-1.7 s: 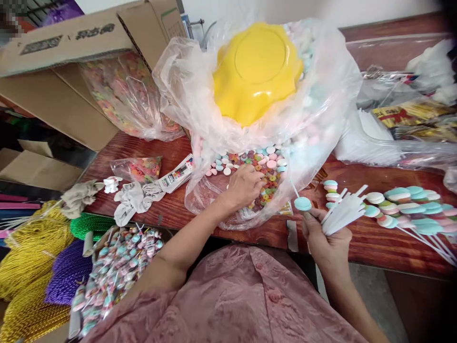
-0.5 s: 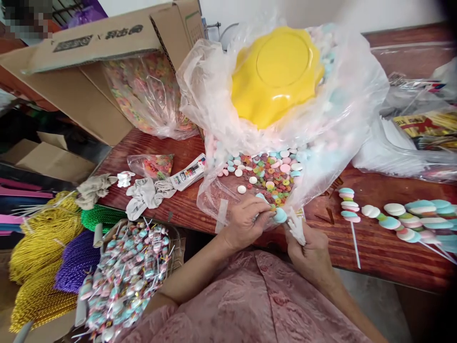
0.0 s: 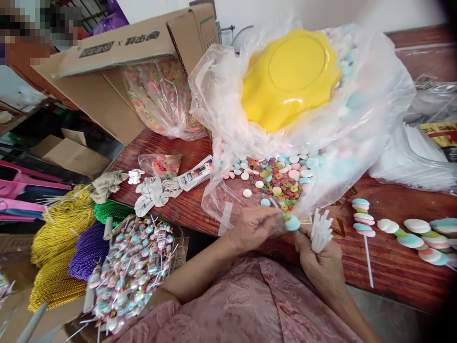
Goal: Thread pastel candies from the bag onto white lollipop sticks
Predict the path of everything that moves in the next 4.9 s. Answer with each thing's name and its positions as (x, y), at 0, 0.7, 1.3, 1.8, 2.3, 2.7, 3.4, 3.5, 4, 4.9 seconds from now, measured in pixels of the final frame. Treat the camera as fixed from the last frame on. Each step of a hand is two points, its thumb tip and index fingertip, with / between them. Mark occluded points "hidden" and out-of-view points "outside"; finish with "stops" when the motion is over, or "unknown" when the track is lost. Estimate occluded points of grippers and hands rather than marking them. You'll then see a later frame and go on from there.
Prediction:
bundle of white lollipop sticks: (321, 232) (347, 241) (337, 248) (307, 245) (300, 245) (297, 243) (303, 245) (302, 247) (363, 240) (311, 248)
lollipop stick with blue candy: (290, 221) (308, 221) (301, 224) (286, 226) (282, 226) (280, 224) (283, 226) (286, 229) (332, 227) (290, 229)
green gummy candy: (286, 217) (303, 217) (297, 221) (280, 221) (276, 221) (274, 218) (277, 219) (285, 220) (327, 223) (286, 225)
white marshmallow candy: hidden hidden hidden (253, 194) (260, 200) (267, 203) (271, 210) (281, 219) (321, 215) (279, 219)
left hand: (274, 211)/(281, 209) (246, 186)/(245, 191) (246, 177)/(248, 176) (258, 196)/(253, 188) (265, 207)/(258, 198) (264, 211)/(272, 208) (272, 216)/(281, 203) (281, 225)/(293, 214) (272, 198)/(277, 198) (276, 218)/(269, 208)
right hand: (297, 232)/(293, 236) (313, 234)/(307, 229) (312, 241)/(301, 232) (301, 245)/(287, 234) (302, 248)/(286, 238) (299, 247)/(283, 241) (297, 247)/(283, 239) (298, 248)/(285, 241) (335, 241)/(328, 239) (305, 250)/(290, 239)

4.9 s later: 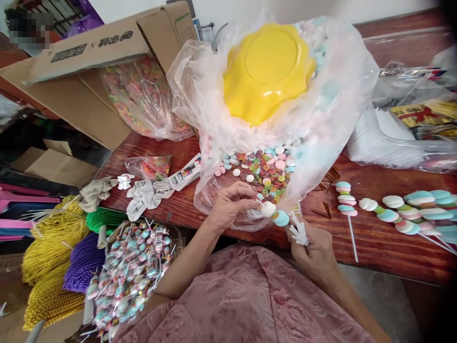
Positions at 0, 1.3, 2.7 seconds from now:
bundle of white lollipop sticks: (298, 232) (289, 224) (290, 225)
lollipop stick with blue candy: (278, 216) (270, 210) (271, 212)
left hand: (262, 207)/(256, 197) (267, 197)/(269, 196) (250, 196)/(249, 188)
right hand: (294, 234)/(279, 225) (286, 228)/(274, 223) (292, 234)/(277, 226)

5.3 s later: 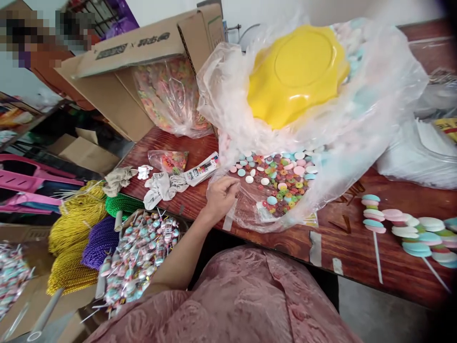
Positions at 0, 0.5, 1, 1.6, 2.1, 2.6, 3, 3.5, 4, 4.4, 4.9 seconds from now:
bundle of white lollipop sticks: hidden hidden (371, 233) (362, 236) (311, 223) (327, 233) (323, 239) (318, 234) (347, 227) (334, 231) (345, 237)
white lollipop stick: hidden hidden hidden (341, 218) (287, 208) (283, 213) (283, 212) (291, 216) (315, 210) (305, 213) (316, 219)
blue and white marshmallow candy: hidden hidden hidden (253, 180) (269, 190) (265, 191) (268, 195) (287, 205) (316, 210) (307, 215) (317, 220)
left hand: (239, 184)/(244, 185) (250, 182)/(249, 184) (240, 173)/(244, 172) (257, 182)/(259, 174) (275, 197)/(270, 184) (268, 196)/(272, 187) (273, 199)/(269, 185) (291, 217)/(294, 209) (257, 179)/(262, 173) (258, 182)/(262, 184) (264, 188)/(269, 192)

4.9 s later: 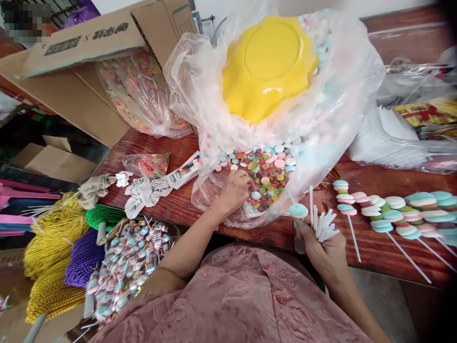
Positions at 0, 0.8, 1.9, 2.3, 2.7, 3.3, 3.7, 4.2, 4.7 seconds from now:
bundle of white lollipop sticks: (323, 225) (277, 217) (303, 215) (312, 221) (309, 225) (299, 226) (292, 227) (282, 219) (295, 226)
white lollipop stick: (297, 210) (265, 207) (285, 206) (291, 210) (288, 212) (281, 214) (273, 216) stops
blue and white marshmallow candy: (298, 211) hidden (287, 208) (293, 211) (290, 214) (282, 215) (275, 217) stops
pink and blue marshmallow candy: hidden hidden hidden hidden (215, 169) (214, 169) (221, 171) (255, 196) (252, 197)
left hand: (249, 184)/(254, 188) (257, 202)/(262, 200) (226, 169)/(226, 168) (226, 168)/(227, 170) (208, 162)/(211, 162) (213, 175)/(218, 172) (223, 173)/(221, 170) (261, 205)/(257, 191) (258, 204)/(255, 198)
right hand: (295, 223)/(297, 235) (276, 223)/(275, 232) (285, 220)/(291, 236) (292, 227)/(295, 239) (292, 228)/(294, 243) (288, 229)/(289, 242) (281, 229)/(286, 246) (275, 222)/(277, 236) (285, 231)/(274, 229)

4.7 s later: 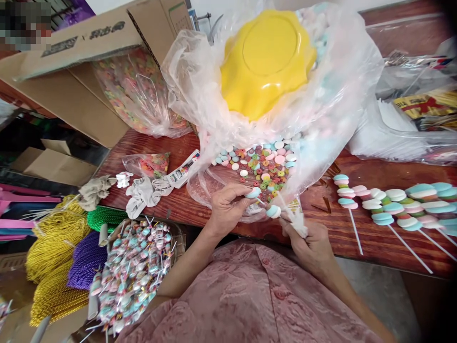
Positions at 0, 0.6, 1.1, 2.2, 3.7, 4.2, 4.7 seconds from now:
bundle of white lollipop sticks: (296, 221) (306, 227) (291, 217) (307, 218) hidden hidden hidden
white lollipop stick: (271, 210) (269, 209) (266, 201) (278, 211) hidden hidden hidden
blue and white marshmallow candy: (273, 212) (271, 211) (268, 203) (280, 212) hidden hidden hidden
pink and blue marshmallow candy: (253, 192) (254, 191) (255, 186) (270, 202) hidden hidden hidden
left hand: (258, 200)/(256, 193) (255, 197)/(258, 192) (260, 196)/(258, 178) (275, 210)/(278, 197) (229, 170)/(232, 169) (229, 174)/(231, 170) (231, 188)/(231, 187)
right hand: (287, 226)/(275, 224) (278, 225)/(272, 219) (278, 218)/(268, 221) (283, 220)/(289, 236) unknown

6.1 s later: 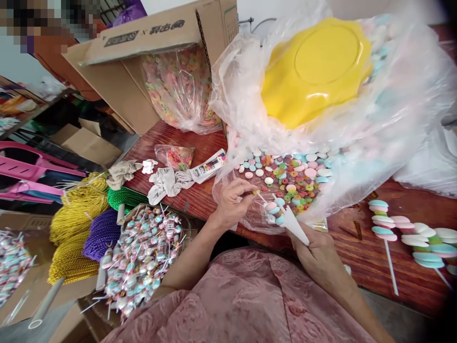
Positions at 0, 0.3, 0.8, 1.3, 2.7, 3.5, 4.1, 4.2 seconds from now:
bundle of white lollipop sticks: (294, 225) (289, 224) (299, 220) (295, 226) (332, 244) (299, 240) (318, 262) (316, 265)
white lollipop stick: (277, 215) (274, 213) (274, 216) (274, 218) (298, 222) (283, 219) (284, 240) (281, 242)
blue and white marshmallow candy: (281, 219) (280, 220) (278, 221) (278, 223) (302, 228) (295, 238) (287, 247) (284, 249)
pink and blue marshmallow candy: (272, 208) (270, 206) (268, 209) (268, 211) (292, 214) (279, 213) (278, 226) (275, 227)
yellow gummy candy: (256, 192) (256, 192) (257, 199) (258, 203) (286, 208) hidden hidden hidden
small pink marshmallow candy: hidden hidden hidden hidden hidden (264, 193) (263, 219) hidden
left hand: (256, 194)/(259, 193) (253, 199)/(262, 199) (250, 199)/(248, 186) (251, 200)/(247, 180) (261, 177)/(263, 173) (269, 197)/(266, 190) (261, 223)/(272, 225) (261, 225)/(273, 228)
right hand: (292, 231)/(291, 243) (290, 231)/(283, 238) (282, 228)/(288, 244) (285, 232)/(292, 249) (306, 239)/(302, 249) (307, 250)/(288, 237) (289, 261)/(282, 262) (288, 261)/(281, 262)

